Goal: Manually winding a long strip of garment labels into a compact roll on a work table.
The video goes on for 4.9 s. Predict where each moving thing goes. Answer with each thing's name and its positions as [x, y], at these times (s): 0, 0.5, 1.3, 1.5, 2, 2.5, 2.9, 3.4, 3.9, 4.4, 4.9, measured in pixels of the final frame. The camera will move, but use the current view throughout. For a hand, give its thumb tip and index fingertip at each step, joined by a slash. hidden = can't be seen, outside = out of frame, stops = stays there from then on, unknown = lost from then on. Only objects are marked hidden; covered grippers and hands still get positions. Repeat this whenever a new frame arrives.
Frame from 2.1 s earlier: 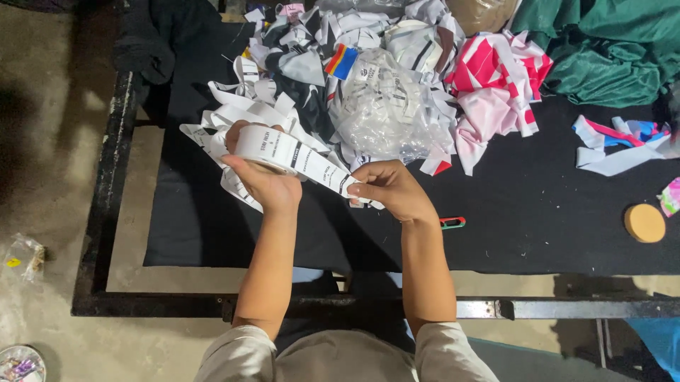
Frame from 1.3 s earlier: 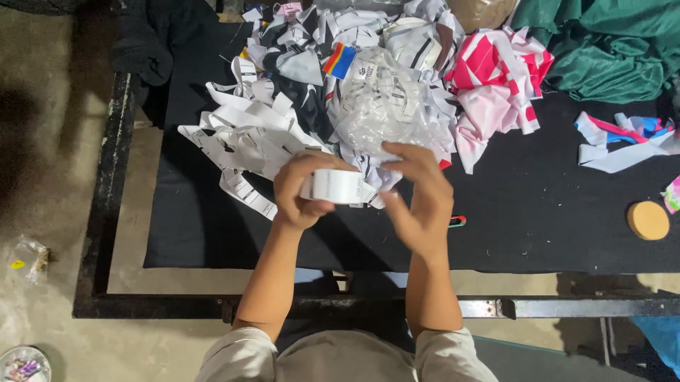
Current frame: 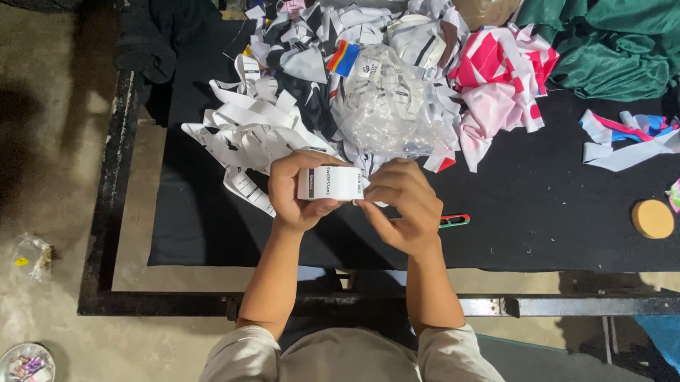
roll of white garment labels: [330, 184] [319, 183] [322, 186] [317, 183] [317, 181] [325, 176] [363, 179] [350, 182] [377, 163] [376, 151] [509, 148]
left hand: [334, 202]/[319, 161] [324, 204]/[304, 157] [325, 201]/[302, 158] [314, 198]/[294, 155] [296, 203]/[292, 159] [280, 195]/[310, 152] [373, 194]/[370, 148] [347, 189]/[337, 138] [376, 185]/[361, 127] [367, 165]/[361, 150] [392, 217]/[401, 177]
right hand: [360, 197]/[364, 198] [368, 187]/[365, 193] [373, 189]/[371, 196] [359, 191]/[360, 198] [350, 200]/[347, 197] [346, 205]/[352, 191] [369, 196]/[370, 188] [362, 208]/[355, 189] [385, 173]/[412, 175] [377, 171]/[402, 173] [516, 187]/[534, 194]

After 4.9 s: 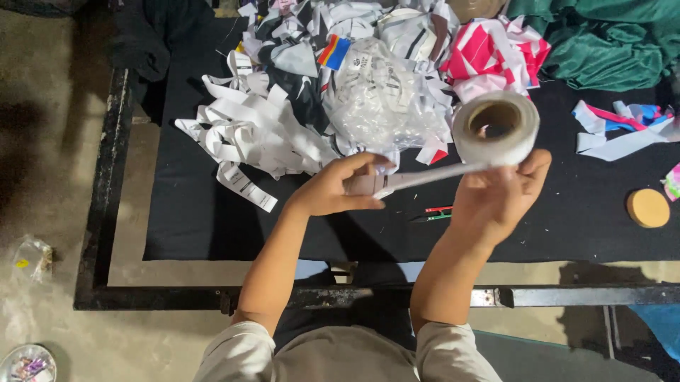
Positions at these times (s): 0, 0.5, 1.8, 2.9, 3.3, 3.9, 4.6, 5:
roll of white garment labels: [495, 129] [417, 237] [244, 205] [280, 212] [284, 201] [259, 185] [273, 178] [301, 173]
tangled loose white label strip: [253, 129] [253, 129] [253, 129] [388, 69] [386, 111] [376, 134] [363, 147] [351, 162]
left hand: [381, 203]/[390, 163] [373, 196]/[387, 167] [217, 209]/[264, 155] [233, 222]/[266, 184] [243, 209]/[268, 176] [219, 201]/[241, 163] [237, 193]/[254, 157] [269, 187]/[283, 142]
right hand: [502, 168]/[520, 176] [444, 245]/[416, 224] [327, 204]/[324, 186] [405, 86]/[415, 52] [455, 116]/[469, 88] [388, 213]/[383, 187] [391, 90]/[398, 88] [363, 80]/[365, 76]

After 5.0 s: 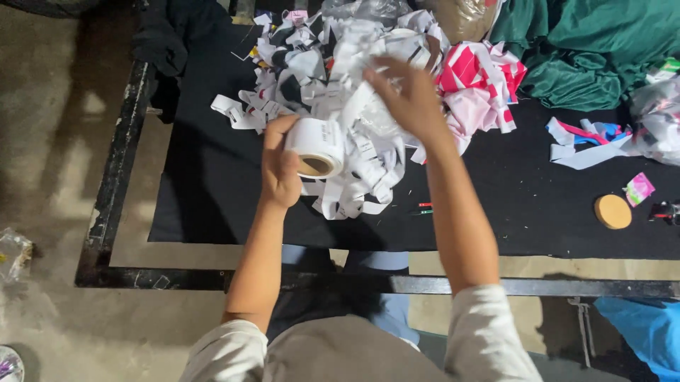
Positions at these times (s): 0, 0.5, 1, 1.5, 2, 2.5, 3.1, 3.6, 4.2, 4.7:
roll of white garment labels: [314, 149] [352, 173] [361, 180] [343, 183] [340, 193] [340, 200] [345, 172] [368, 180] [352, 177] [350, 189]
tangled loose white label strip: [361, 136] [353, 118] stops
left hand: [289, 155]/[299, 123] [344, 192]/[354, 152] [361, 201]/[367, 161] [354, 197]/[355, 169] [350, 206]/[351, 179] [352, 212]/[353, 183] [333, 185]/[338, 157] [351, 184]/[364, 159] [366, 188]/[358, 169] [361, 196]/[355, 174]
right hand: [371, 74]/[370, 74] [383, 169]/[378, 168] [393, 170]/[362, 158] [400, 179]/[404, 185] [402, 187]/[407, 192] [386, 192]/[391, 194] [370, 174]/[371, 169] [392, 183]/[380, 175] [378, 191]/[376, 174] [366, 198]/[361, 181]

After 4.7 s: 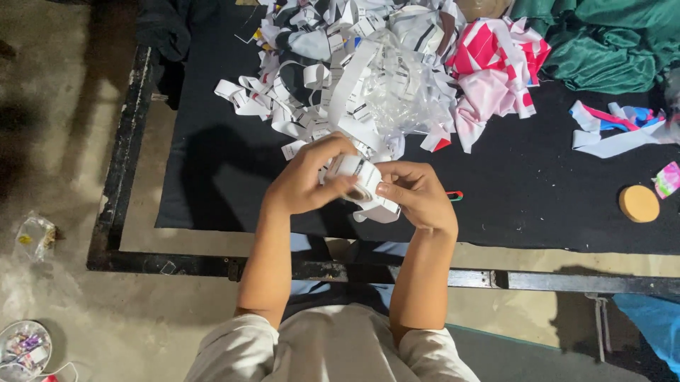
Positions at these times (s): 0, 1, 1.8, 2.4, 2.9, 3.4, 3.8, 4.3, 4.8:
roll of white garment labels: [355, 178] [355, 182] [355, 172] [344, 174] [336, 162] [351, 162] [349, 173] [330, 165] [341, 179]
left hand: [365, 185]/[360, 163] [349, 172]/[363, 148] [332, 145]/[352, 150] [358, 181]/[355, 156] [317, 163]/[333, 138] [323, 146]/[344, 139] [372, 188]/[364, 162] [337, 176]/[333, 149] [343, 193]/[349, 160]
right hand: [372, 187]/[367, 170] [375, 190]/[365, 172] [370, 181]/[362, 166] [373, 190]/[358, 165] [361, 182]/[358, 157] [367, 180]/[357, 161] [368, 185]/[361, 164] [363, 178]/[361, 159] [361, 188]/[352, 172]

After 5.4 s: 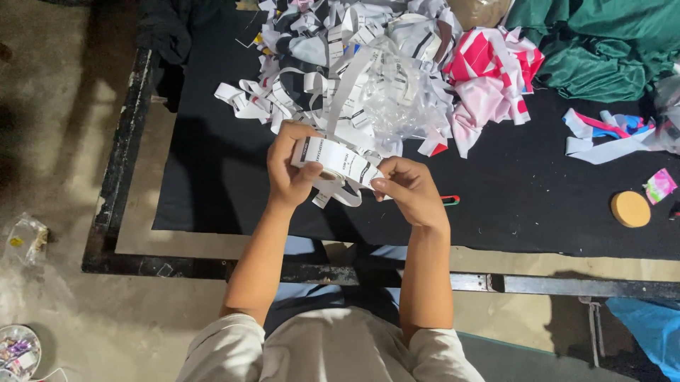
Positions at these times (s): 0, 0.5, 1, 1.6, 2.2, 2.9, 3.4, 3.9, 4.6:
roll of white garment labels: [322, 157] [341, 164] [322, 148] [194, 127] [154, 126] [304, 140] [315, 81] [307, 98] [231, 106]
tangled loose white label strip: [346, 104] [346, 104] [346, 104] [360, 132] [391, 138] [414, 121] [382, 145] [382, 164] [383, 144]
left hand: [319, 167]/[319, 141] [320, 164]/[333, 136] [341, 145]/[310, 122] [162, 131]/[175, 88] [115, 131]/[134, 113] [282, 123]/[325, 108] [284, 60]/[340, 32] [256, 95]/[390, 35] [182, 113]/[263, 33]
right hand: [374, 181]/[373, 179] [357, 182]/[357, 183] [353, 176]/[356, 162] [401, 147]/[394, 135] [524, 80]/[533, 95] outside [379, 97]/[358, 99] [358, 151]/[381, 131] [388, 112]/[401, 107]

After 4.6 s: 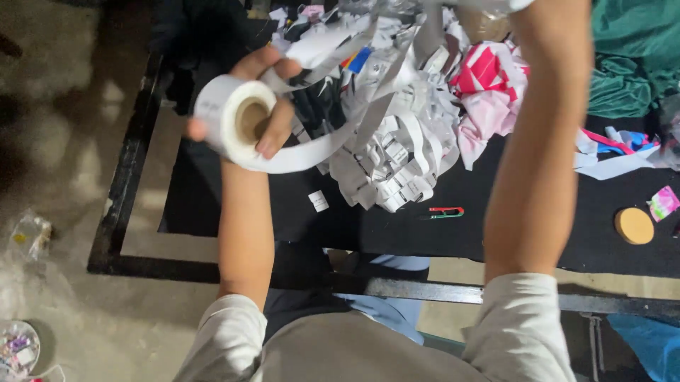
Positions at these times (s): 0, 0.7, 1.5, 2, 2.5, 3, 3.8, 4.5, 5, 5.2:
roll of white garment labels: [239, 120] [246, 106] [340, 140] [317, 162] [350, 171] [336, 179] [347, 183] [387, 159] [384, 157] [375, 164]
tangled loose white label strip: [385, 154] [383, 148] [384, 132] stops
left hand: [191, 126]/[272, 51] [230, 96]/[248, 76] [360, 148]/[342, 119] [327, 158]/[315, 141] [353, 151]/[350, 140] [325, 145]/[342, 137] [336, 150]/[349, 150] [386, 178]/[380, 154] [379, 177]/[372, 148] [376, 185]/[363, 173]
right hand: [390, 122]/[403, 118] [466, 81]/[479, 34] [342, 178]/[354, 137] [349, 191]/[357, 172] [350, 190]/[354, 164] [336, 190]/[340, 169] [340, 197]/[347, 177] [384, 167]/[384, 170] [383, 163]/[382, 169] [377, 168]/[378, 175]

